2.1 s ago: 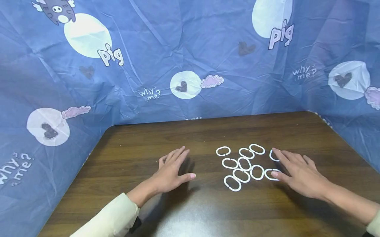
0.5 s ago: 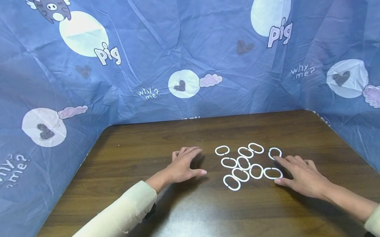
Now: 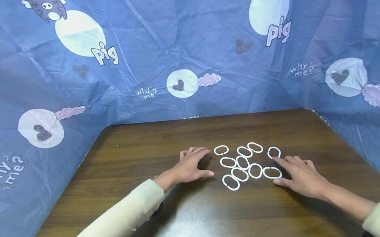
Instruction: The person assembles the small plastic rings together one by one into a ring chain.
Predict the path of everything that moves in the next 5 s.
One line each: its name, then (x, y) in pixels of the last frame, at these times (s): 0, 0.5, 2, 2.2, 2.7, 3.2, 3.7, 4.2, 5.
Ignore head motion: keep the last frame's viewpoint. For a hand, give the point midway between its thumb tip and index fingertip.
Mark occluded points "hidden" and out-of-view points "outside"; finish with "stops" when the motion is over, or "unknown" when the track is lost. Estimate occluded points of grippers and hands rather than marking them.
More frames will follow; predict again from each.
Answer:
white plastic ring: (221, 150) (221, 150) (217, 149) (216, 150) (212, 150) (208, 149) (199, 150) (191, 155) (190, 157)
left hand: (209, 159) (213, 154) (219, 150) (218, 150) (212, 148) (209, 148) (201, 149) (193, 154) (193, 156)
right hand: (267, 166) (267, 167) (268, 166) (268, 167) (268, 167) (267, 166) (268, 163) (271, 158) (263, 169)

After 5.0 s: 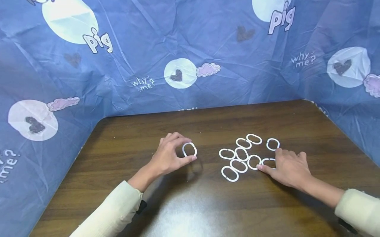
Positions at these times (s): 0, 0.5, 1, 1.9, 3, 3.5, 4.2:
white plastic ring: (189, 150) (189, 150) (189, 150) (191, 149) (197, 147) (201, 147) (204, 147)
white plastic ring: (270, 164) (271, 164) (273, 163) (272, 144) (248, 136) (240, 137) (227, 143)
left hand: (192, 149) (191, 149) (191, 148) (194, 147) (199, 146) (203, 145) (206, 145)
right hand: (262, 161) (264, 161) (265, 162) (262, 143) (240, 135) (233, 136) (221, 142)

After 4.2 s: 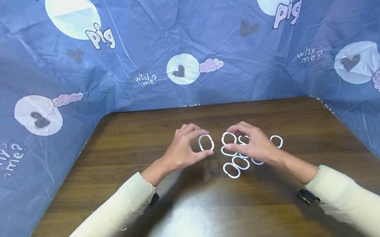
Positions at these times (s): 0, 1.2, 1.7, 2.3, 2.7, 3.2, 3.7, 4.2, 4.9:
white plastic ring: (206, 144) (207, 147) (207, 150) (210, 150) (211, 151) (212, 147) (210, 150) (212, 150) (204, 144)
white plastic ring: (229, 140) (220, 148) (220, 151) (218, 151) (220, 143) (221, 139) (217, 138) (213, 138) (205, 133)
left hand: (208, 142) (209, 145) (209, 147) (211, 148) (212, 150) (208, 145) (207, 141) (204, 138) (196, 133)
right hand: (223, 139) (214, 145) (214, 149) (213, 148) (214, 143) (214, 138) (211, 137) (212, 140) (245, 133)

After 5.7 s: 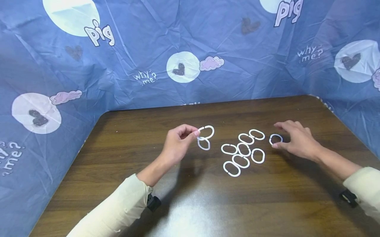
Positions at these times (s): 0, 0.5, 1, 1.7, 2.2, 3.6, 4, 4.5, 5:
white plastic ring: (204, 144) (204, 144) (205, 144) (205, 145) (205, 145) (209, 146) stops
white plastic ring: (205, 132) (206, 134) (205, 134) (206, 134) (207, 134) (211, 135) (212, 136) stops
white plastic ring: (276, 140) (276, 140) (276, 140) (278, 137) (280, 128) (254, 127) (246, 126) (238, 126) (228, 128)
left hand: (197, 132) (197, 132) (197, 133) (198, 133) (198, 133) (201, 134) (203, 134) stops
right hand: (267, 135) (268, 137) (268, 138) (270, 136) (271, 127) (246, 125) (238, 126) (231, 126) (222, 128)

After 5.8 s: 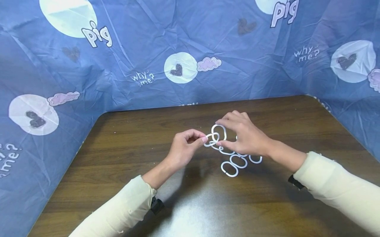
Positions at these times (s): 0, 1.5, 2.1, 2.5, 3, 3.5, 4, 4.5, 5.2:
white plastic ring: (216, 145) (216, 149) (217, 150) (218, 150) (215, 152) (212, 151) (202, 149) (210, 151) (206, 154)
white plastic ring: (211, 140) (214, 143) (213, 143) (218, 144) (213, 144) (212, 145) (203, 143) (208, 143) (207, 145)
white plastic ring: (219, 133) (218, 136) (222, 131) (219, 129) (216, 131) (214, 130) (208, 133) (205, 134) (204, 135)
left hand: (204, 138) (205, 141) (204, 142) (205, 140) (206, 139) (206, 136) (198, 129) stops
right hand: (213, 134) (212, 137) (217, 131) (213, 130) (210, 131) (209, 131) (212, 135) (233, 133) (253, 132)

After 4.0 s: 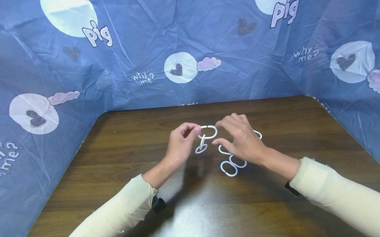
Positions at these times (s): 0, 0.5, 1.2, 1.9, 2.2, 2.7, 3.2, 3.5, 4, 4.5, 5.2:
white plastic ring: (201, 149) (210, 151) (205, 153) (207, 156) (208, 154) (209, 155) (208, 155) (207, 157) (207, 158) (210, 158) (211, 157)
white plastic ring: (202, 142) (207, 142) (206, 145) (207, 146) (208, 147) (209, 147) (207, 147) (207, 148) (208, 148) stops
white plastic ring: (254, 135) (254, 135) (254, 135) (254, 135) (254, 135) (254, 135) (254, 134) (256, 134) (260, 125) (260, 124) (244, 124)
right hand: (212, 134) (233, 132) (252, 132) (256, 131) (252, 131) (247, 132) (248, 134) (249, 133) (253, 126) (252, 124) (237, 125)

